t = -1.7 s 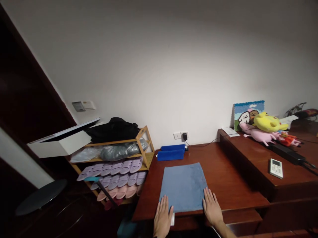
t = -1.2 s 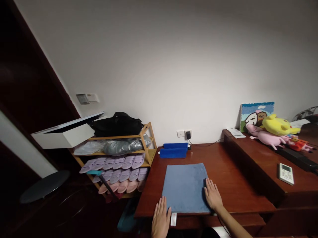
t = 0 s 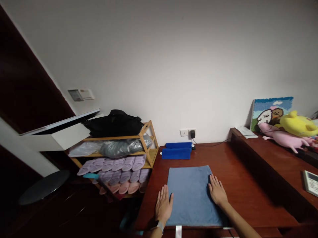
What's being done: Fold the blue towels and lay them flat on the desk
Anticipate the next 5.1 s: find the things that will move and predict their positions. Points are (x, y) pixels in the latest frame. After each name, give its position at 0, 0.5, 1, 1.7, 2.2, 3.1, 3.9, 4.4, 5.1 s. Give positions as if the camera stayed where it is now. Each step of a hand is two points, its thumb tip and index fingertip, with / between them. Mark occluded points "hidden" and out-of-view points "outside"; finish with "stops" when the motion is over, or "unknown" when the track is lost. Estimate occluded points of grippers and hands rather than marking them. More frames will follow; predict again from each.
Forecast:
light grey-blue towel: (191, 195) (191, 195) (191, 195) (191, 195) (191, 195) (194, 192) (225, 174) (220, 157) (222, 157)
left hand: (171, 196)/(167, 186) (206, 184)/(204, 174) (175, 181)/(171, 173) (201, 174)/(199, 166) (165, 176)/(161, 171) (157, 200)/(158, 191) (156, 199)/(157, 190) unknown
right hand: (210, 186)/(211, 177) (208, 184)/(209, 176) (208, 182)/(209, 174) (204, 174)/(206, 167) (204, 174)/(206, 167) (197, 206)/(198, 193) (222, 185)/(222, 175) (219, 166)/(218, 159) (198, 163)/(195, 159)

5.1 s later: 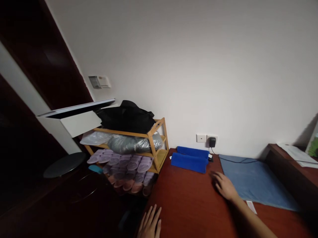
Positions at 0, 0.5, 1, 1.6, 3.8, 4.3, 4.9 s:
royal blue towel: (189, 163) (184, 176) (188, 222) (191, 232) hidden outside outside
left hand: (158, 222)/(161, 207) (157, 222)/(161, 207) outside outside unknown
right hand: (217, 181)/(213, 174) (190, 214)/(189, 198) outside outside unknown

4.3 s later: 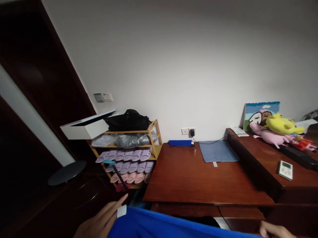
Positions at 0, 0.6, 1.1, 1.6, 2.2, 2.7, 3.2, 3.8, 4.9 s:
royal blue towel: (179, 228) (200, 211) (198, 161) (194, 182) stops
left hand: (111, 213)/(124, 201) (140, 183)/(144, 180) (145, 162)/(149, 160) (154, 197)/(158, 193) (162, 175)/(163, 172) (165, 169)/(164, 164) (167, 167)/(165, 162) unknown

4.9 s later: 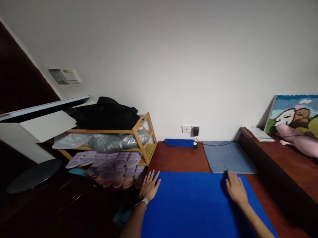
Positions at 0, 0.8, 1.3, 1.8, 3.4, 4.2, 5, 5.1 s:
left hand: (159, 179)/(159, 171) (160, 179)/(159, 171) (160, 180)/(159, 171) (159, 179)/(159, 171) (158, 206)/(158, 193) stops
right hand: (224, 180)/(225, 171) (241, 184)/(242, 175) (189, 182)/(192, 171) (239, 185)/(243, 177) (255, 212)/(250, 195) (260, 204)/(256, 190) (230, 184)/(229, 175) (246, 183)/(243, 176)

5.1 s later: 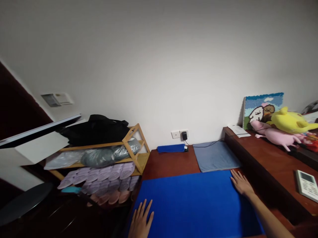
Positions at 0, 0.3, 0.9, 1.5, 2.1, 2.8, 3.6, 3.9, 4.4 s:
royal blue towel: (191, 204) (191, 204) (191, 204) (186, 206) (173, 214) (163, 215) (162, 219) (154, 227) outside
left hand: (152, 213)/(151, 200) (151, 212)/(151, 201) (256, 225)/(258, 224) unknown
right hand: (231, 178)/(230, 172) (231, 177)/(229, 170) (233, 177)/(229, 171) (231, 177)/(229, 175) (165, 168)/(163, 168) (145, 188)/(142, 186) (145, 189)/(148, 187) (174, 186)/(176, 180) (212, 198)/(211, 184)

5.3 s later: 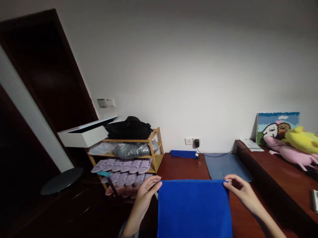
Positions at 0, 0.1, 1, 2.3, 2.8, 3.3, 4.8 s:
royal blue towel: (194, 213) (192, 204) (185, 195) (187, 199) stops
left hand: (161, 183)/(159, 179) (166, 175)/(164, 173) (178, 203)/(175, 193) (185, 206)/(183, 193) (202, 189)/(202, 182) (180, 185)/(178, 177) (178, 182)/(176, 176)
right hand: (225, 184)/(225, 181) (216, 175)/(216, 173) (192, 193)/(191, 184) (202, 187)/(206, 181) (203, 189)/(204, 182) (203, 189)/(206, 181) (203, 186)/(205, 179)

